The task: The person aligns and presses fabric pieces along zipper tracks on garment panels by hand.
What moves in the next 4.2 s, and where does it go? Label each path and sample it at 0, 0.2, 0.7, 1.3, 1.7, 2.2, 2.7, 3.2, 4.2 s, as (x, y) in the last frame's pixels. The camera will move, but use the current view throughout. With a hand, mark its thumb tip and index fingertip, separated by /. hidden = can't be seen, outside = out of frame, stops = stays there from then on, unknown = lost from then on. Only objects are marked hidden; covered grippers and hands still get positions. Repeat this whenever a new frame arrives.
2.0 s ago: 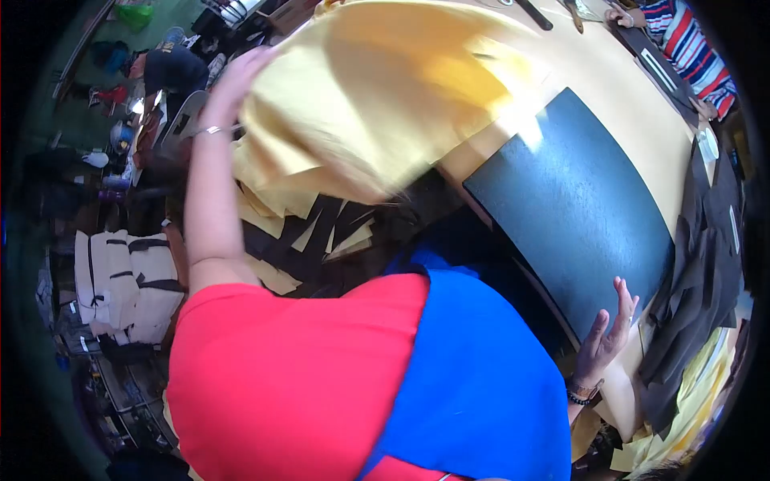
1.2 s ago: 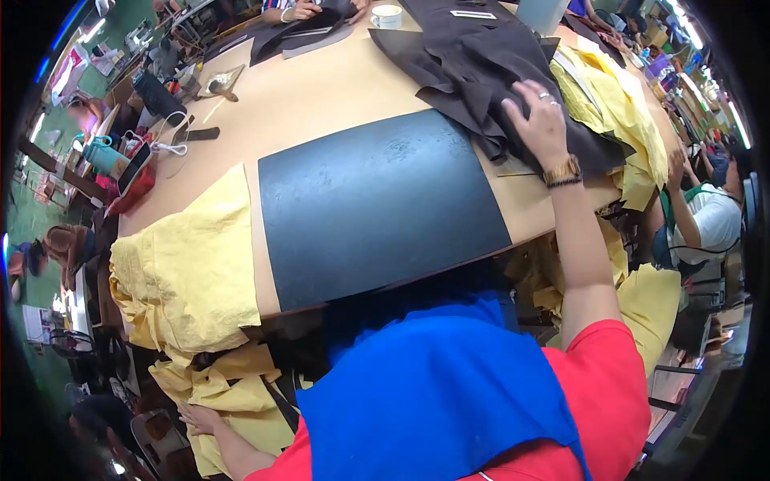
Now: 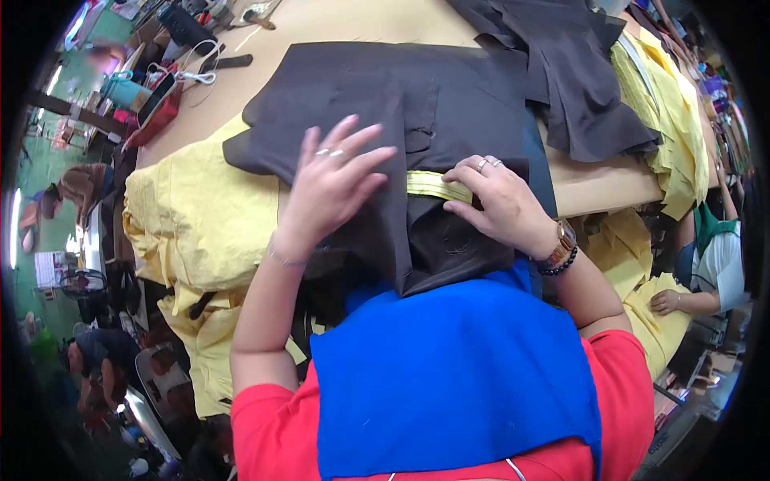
dark panel with yellow zipper: (391, 150) (400, 147) (405, 153) (412, 116) (416, 96) (404, 110) (406, 107) (420, 106) (415, 97)
left hand: (374, 174)/(389, 154) (399, 184)/(398, 180) (351, 180)/(359, 155) unknown
right hand: (453, 203)/(453, 182) (465, 192)/(456, 179) (500, 136)/(495, 126) unknown

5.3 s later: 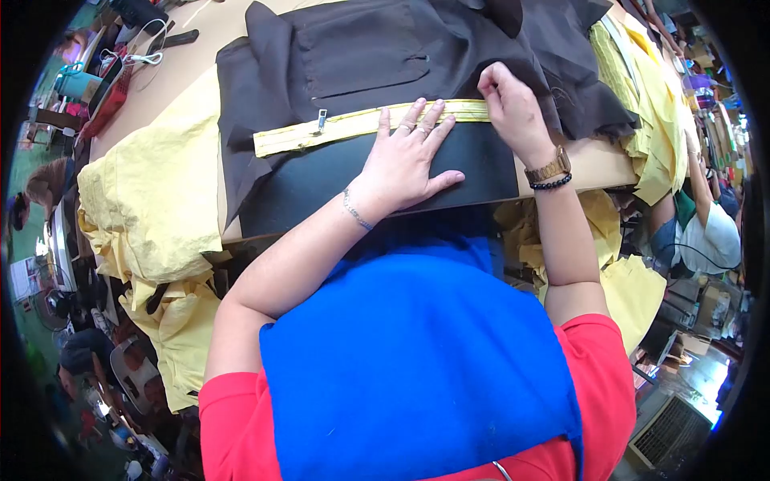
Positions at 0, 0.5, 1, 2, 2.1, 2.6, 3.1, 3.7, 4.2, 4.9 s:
yellow fabric panel: (159, 198) (159, 198) (159, 198) (159, 198) (159, 198) (174, 176) (126, 114) (92, 105) (51, 304) (299, 334)
right hand: (486, 86)/(485, 82) (466, 100)/(472, 93) (466, 83)/(458, 81) (461, 154)/(467, 98) (461, 162)/(465, 113) (450, 166)/(447, 149) (447, 165)/(446, 147) (445, 166)/(446, 147) (348, 159)/(340, 138) (317, 193)/(314, 160)

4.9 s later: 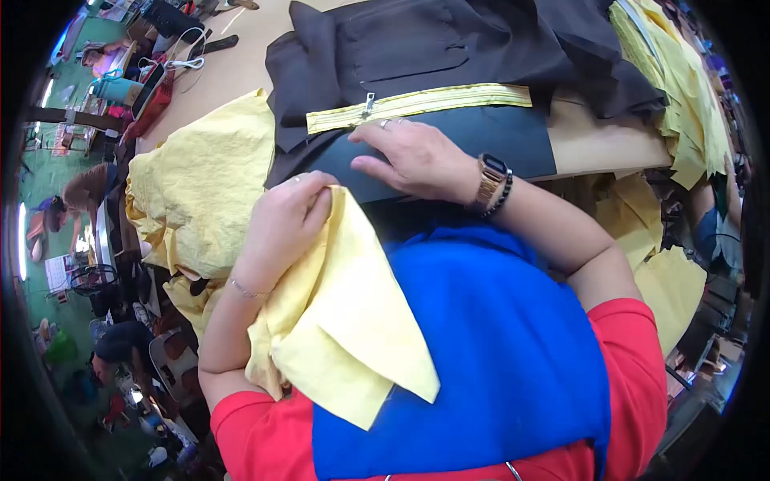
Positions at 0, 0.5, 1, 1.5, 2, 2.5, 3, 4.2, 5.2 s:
yellow fabric panel: (343, 307) (409, 198) (453, 219) (457, 215) (426, 176) (439, 166) (436, 146) (456, 144) (455, 141)
left hand: (325, 191)/(329, 185) (345, 157)/(339, 167) (417, 188)/(402, 188) (328, 239)/(334, 234) (335, 156)/(333, 152) (416, 141)/(409, 138) (409, 111)/(397, 114) (448, 144)/(433, 112) (493, 159)/(464, 105)
right hand: (364, 169)/(359, 140) (413, 120)/(416, 106) (473, 142)/(463, 132) (604, 142)/(586, 132) (461, 142)/(461, 127) (452, 129)/(457, 128) (446, 104)/(454, 105) (464, 104)/(472, 103) (484, 100)/(491, 97)

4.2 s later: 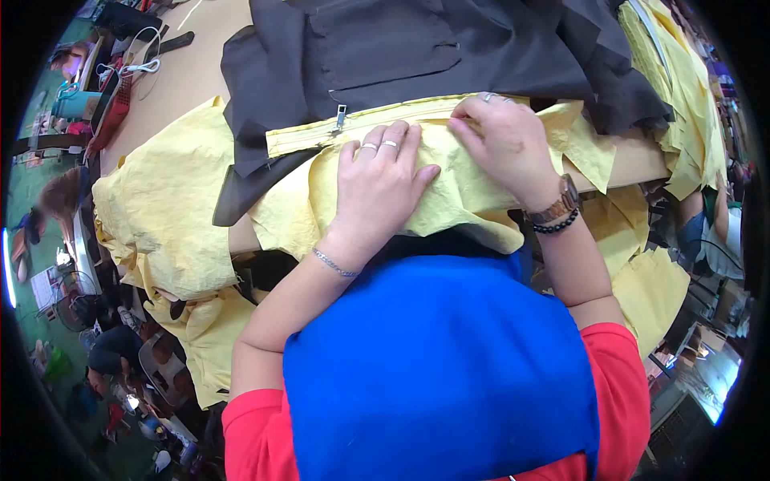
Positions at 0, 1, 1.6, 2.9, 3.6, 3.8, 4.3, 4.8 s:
yellow fabric panel: (443, 183) (436, 177) (442, 174) (444, 168) (446, 167) (447, 168) (449, 168) (459, 170)
left hand: (431, 168)/(415, 129) (482, 187)/(452, 120) (486, 189)/(464, 117) (507, 185)/(489, 112) (514, 177)/(504, 112) (511, 179)/(503, 111) (516, 178)/(502, 115) (512, 110)/(488, 93)
right hand: (452, 121)/(462, 118) (476, 115)/(485, 110) (505, 113)/(509, 109) (520, 114)/(521, 109) (524, 116)/(527, 111) (535, 117)/(537, 114) (533, 115)/(537, 112) (532, 119)/(545, 110)

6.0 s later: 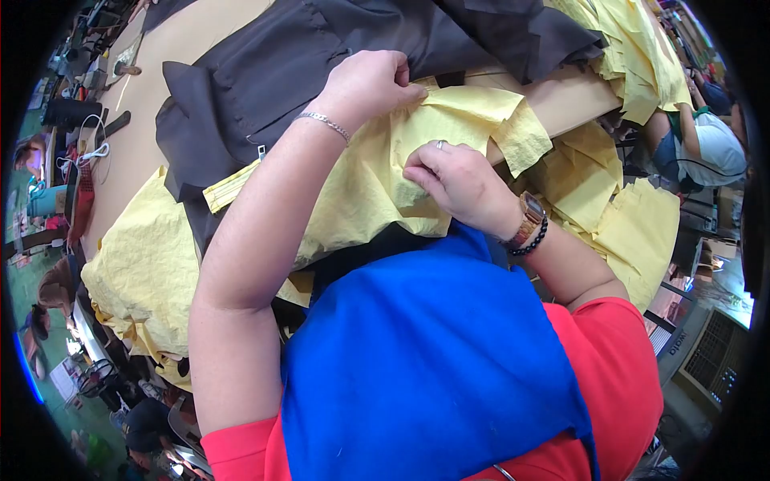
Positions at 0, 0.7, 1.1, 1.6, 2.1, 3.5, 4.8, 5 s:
yellow fabric panel: (385, 171) (381, 174) (379, 173) (354, 185) (322, 198) (321, 198) (323, 199) (317, 204)
left hand: (419, 97)/(394, 89) (421, 96)/(393, 89) (411, 91)/(397, 87) (319, 107)/(319, 96) (275, 180)/(265, 170) (281, 158)/(279, 152) (282, 144)/(265, 161) (192, 129)/(195, 154)
right hand: (412, 174)/(417, 169) (414, 153)/(421, 136) (425, 140)/(421, 108) (404, 145)/(401, 106) (318, 197)/(305, 156) (325, 195)/(312, 161) (322, 190)/(308, 149) (321, 189)/(306, 149)

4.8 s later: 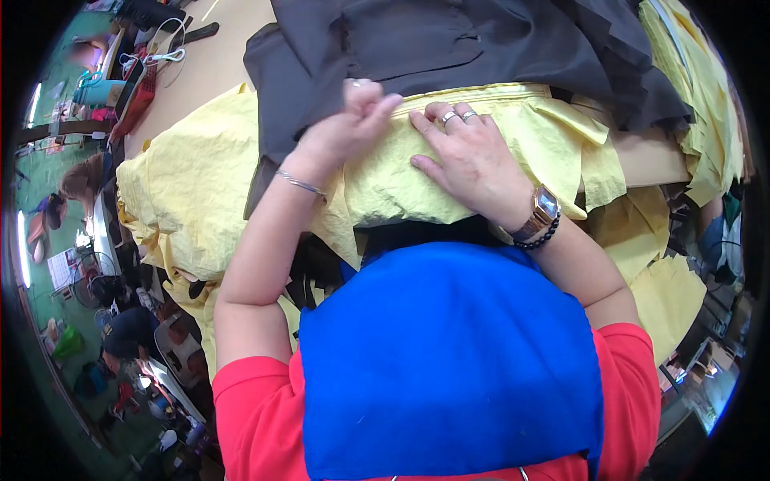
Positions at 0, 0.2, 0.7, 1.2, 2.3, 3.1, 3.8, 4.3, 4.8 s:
left hand: (392, 101)/(367, 111) (308, 52)/(300, 78) (356, 135)/(344, 134) (335, 135)/(334, 138) (369, 146)/(358, 139) (365, 133)/(357, 135) (335, 151)/(329, 146) (326, 139)/(322, 142) (328, 139)/(321, 142)
right hand: (420, 159)/(419, 115) (419, 158)/(418, 114) (420, 158)/(415, 113) (420, 158)/(418, 114) (420, 159)/(411, 117) (420, 159)/(409, 120) (390, 177)/(381, 130) (387, 175)/(376, 128) (378, 178)/(365, 134)

